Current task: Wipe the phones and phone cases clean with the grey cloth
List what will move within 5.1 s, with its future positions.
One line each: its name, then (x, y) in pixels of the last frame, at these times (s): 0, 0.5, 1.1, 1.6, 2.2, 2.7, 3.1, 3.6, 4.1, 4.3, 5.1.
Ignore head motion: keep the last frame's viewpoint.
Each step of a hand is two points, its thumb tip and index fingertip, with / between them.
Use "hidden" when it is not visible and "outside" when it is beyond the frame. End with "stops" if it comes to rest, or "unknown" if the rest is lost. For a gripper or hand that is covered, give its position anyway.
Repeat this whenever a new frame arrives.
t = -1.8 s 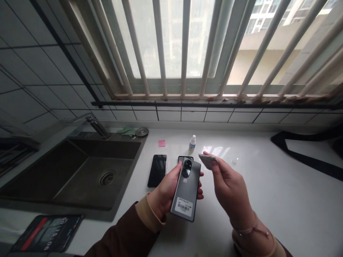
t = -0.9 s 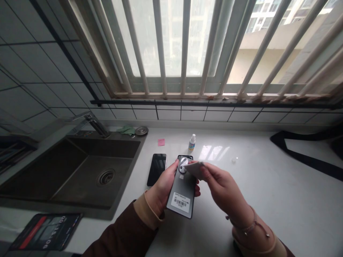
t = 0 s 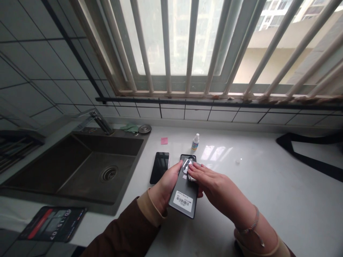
grey phone with barcode sticker: (185, 188) (184, 190) (187, 193) (185, 189) (186, 192) (186, 195) (188, 193) (187, 196) (186, 188) (187, 187) (183, 179)
grey cloth: (191, 176) (187, 181) (191, 173) (188, 178) (187, 178) (188, 177) (212, 161) (190, 175) (210, 173) (216, 160) (211, 165)
left hand: (186, 161)/(204, 168) (186, 160)/(203, 166) (186, 162)/(207, 178) (186, 160)/(205, 167) (187, 162)/(206, 173) (186, 162)/(207, 178) (186, 161)/(209, 178) (187, 162)/(208, 178) (184, 158)/(206, 171) (183, 158)/(207, 172) (176, 154)/(199, 161)
right hand: (202, 180)/(186, 172) (196, 185)/(181, 179) (202, 178)/(186, 167) (199, 182)/(183, 174) (201, 182)/(184, 172) (201, 180)/(185, 171) (216, 161)/(210, 155) (199, 178)/(184, 168) (219, 167)/(205, 164) (223, 154)/(215, 153) (212, 159)/(209, 158)

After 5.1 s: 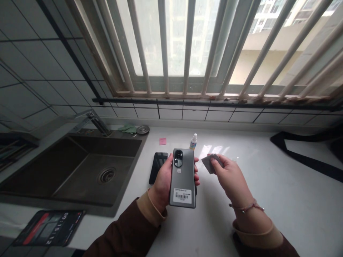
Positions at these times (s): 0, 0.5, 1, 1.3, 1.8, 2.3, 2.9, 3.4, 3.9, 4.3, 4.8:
grey phone with barcode sticker: (183, 178) (171, 168) (162, 160) (163, 160) (169, 163) (183, 170) (192, 172) (190, 173) (191, 174) (193, 171) (193, 171)
black phone with clear rim: (157, 167) (157, 167) (157, 167) (157, 167) (157, 167) (157, 167) (157, 167) (157, 167) (157, 167) (162, 160) (172, 158)
grey cloth: (210, 163) (200, 170) (186, 179) (189, 187) (212, 178) (216, 177) (226, 175) stops
left hand: (175, 153)/(198, 160) (159, 152)/(176, 151) (142, 156)/(158, 150) (143, 153)/(159, 149) (153, 149)/(167, 151) (185, 157)/(180, 158) (185, 163)/(183, 159) (185, 169)/(185, 167) (183, 168)/(183, 169) (168, 166)/(159, 154) (177, 164)/(171, 152)
right hand: (210, 158)/(207, 157) (202, 161)/(197, 162) (185, 177)/(178, 180) (191, 179)/(184, 183) (213, 173)/(214, 180) (196, 169)/(192, 169) (194, 169)/(193, 178) (195, 171)/(194, 166) (196, 171)/(195, 166) (198, 166)/(196, 164) (196, 165)/(193, 165)

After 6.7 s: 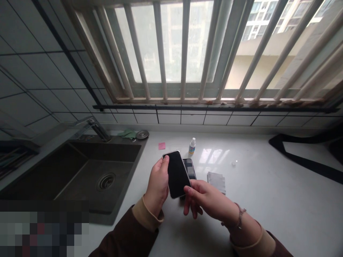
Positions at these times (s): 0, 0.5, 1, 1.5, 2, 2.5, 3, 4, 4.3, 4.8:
grey phone with barcode sticker: (189, 171) (189, 171) (189, 171) (189, 171) (189, 171) (189, 171) (189, 171) (189, 171) (188, 180) (190, 174)
black phone with clear rim: (177, 174) (176, 169) (178, 166) (179, 177) (177, 182) (164, 175) (165, 178) (167, 175) (160, 175) (160, 175)
black phone case: (188, 199) (188, 199) (188, 199) (188, 199) (188, 199) (188, 199) (188, 199) (188, 199) (187, 181) (188, 175)
left hand: (169, 154)/(174, 158) (163, 154)/(168, 153) (165, 155)/(167, 153) (166, 155)/(173, 157) (189, 171)/(174, 156) (170, 165)/(159, 156) (169, 169)/(160, 163) (170, 168)/(159, 161) (180, 169)/(176, 174) (184, 172)/(182, 170)
right hand: (182, 185)/(184, 196) (183, 188)/(181, 195) (181, 186)/(185, 203) (193, 172)/(189, 186) (182, 185)/(187, 195) (187, 181)/(186, 185) (189, 179)/(189, 180) (189, 180)/(192, 167) (191, 178)/(194, 168) (193, 175)/(190, 170)

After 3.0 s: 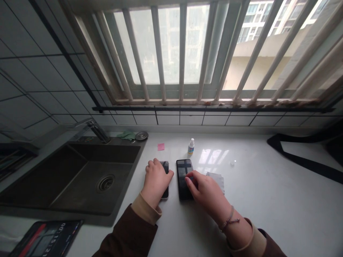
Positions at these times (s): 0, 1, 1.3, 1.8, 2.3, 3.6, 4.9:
grey phone with barcode sticker: (185, 178) (185, 178) (186, 180) (186, 174) (182, 168) (185, 160) (190, 184)
black phone case: (185, 180) (185, 180) (186, 181) (186, 175) (182, 169) (185, 161) (190, 186)
left hand: (168, 169)/(159, 163) (168, 169)/(158, 162) (179, 170)/(175, 175) (183, 172)/(180, 170) (179, 161)/(179, 163) (185, 166)/(186, 170) (187, 169)/(185, 182)
right hand: (188, 179)/(187, 180) (187, 181)/(191, 168) (189, 178)/(193, 168) (191, 175)/(189, 171) (191, 170)/(187, 182) (194, 169)/(193, 187) (194, 170)/(192, 170)

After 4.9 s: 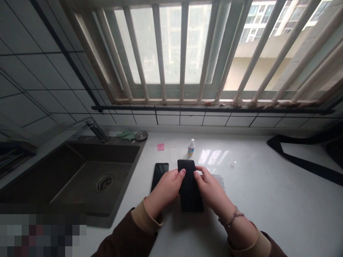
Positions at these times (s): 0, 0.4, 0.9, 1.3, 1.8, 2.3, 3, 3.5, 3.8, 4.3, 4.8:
small white spray bottle: (191, 148) (191, 148) (191, 148) (191, 148) (191, 148) (191, 148) (191, 148) (191, 146) (190, 147) (185, 150) (173, 151)
small clear bottle cap: (233, 165) (233, 165) (233, 165) (233, 165) (233, 165) (233, 165) (206, 141) (192, 140) hidden hidden hidden
left hand: (187, 170)/(185, 183) (185, 178)/(181, 167) (186, 182)/(185, 170) (184, 183)/(183, 171) (189, 178)/(189, 183) (186, 173)/(186, 179) (186, 173)/(183, 184) stops
right hand: (195, 171)/(192, 171) (193, 174)/(193, 167) (192, 174)/(194, 170) (191, 175)/(194, 171) (187, 181)/(187, 185) (198, 168)/(201, 169) (204, 143)/(206, 140) (192, 142)/(190, 140) (190, 145)/(188, 141) (186, 146)/(184, 141) (172, 150)/(172, 139)

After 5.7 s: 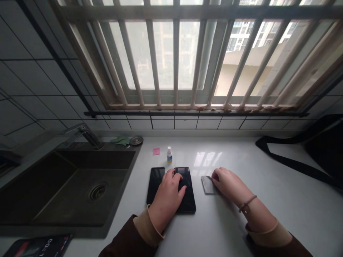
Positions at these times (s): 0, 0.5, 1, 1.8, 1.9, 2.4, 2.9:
black phone with clear rim: (155, 183) (155, 183) (155, 183) (161, 177) (163, 180) (168, 188) (169, 189)
grey cloth: (208, 185) (196, 154) (188, 160) stops
left hand: (183, 186)/(183, 181) (183, 188)/(183, 184) (185, 192)/(184, 184) (167, 179)/(162, 172) (168, 179)/(163, 172) (170, 171)/(160, 164) (173, 178)/(168, 168)
right hand: (215, 178)/(214, 181) (199, 154)/(198, 153) (193, 154)/(191, 152) (182, 180)/(188, 172) (184, 179)/(190, 172) (198, 163)/(203, 159) (192, 169)/(193, 161)

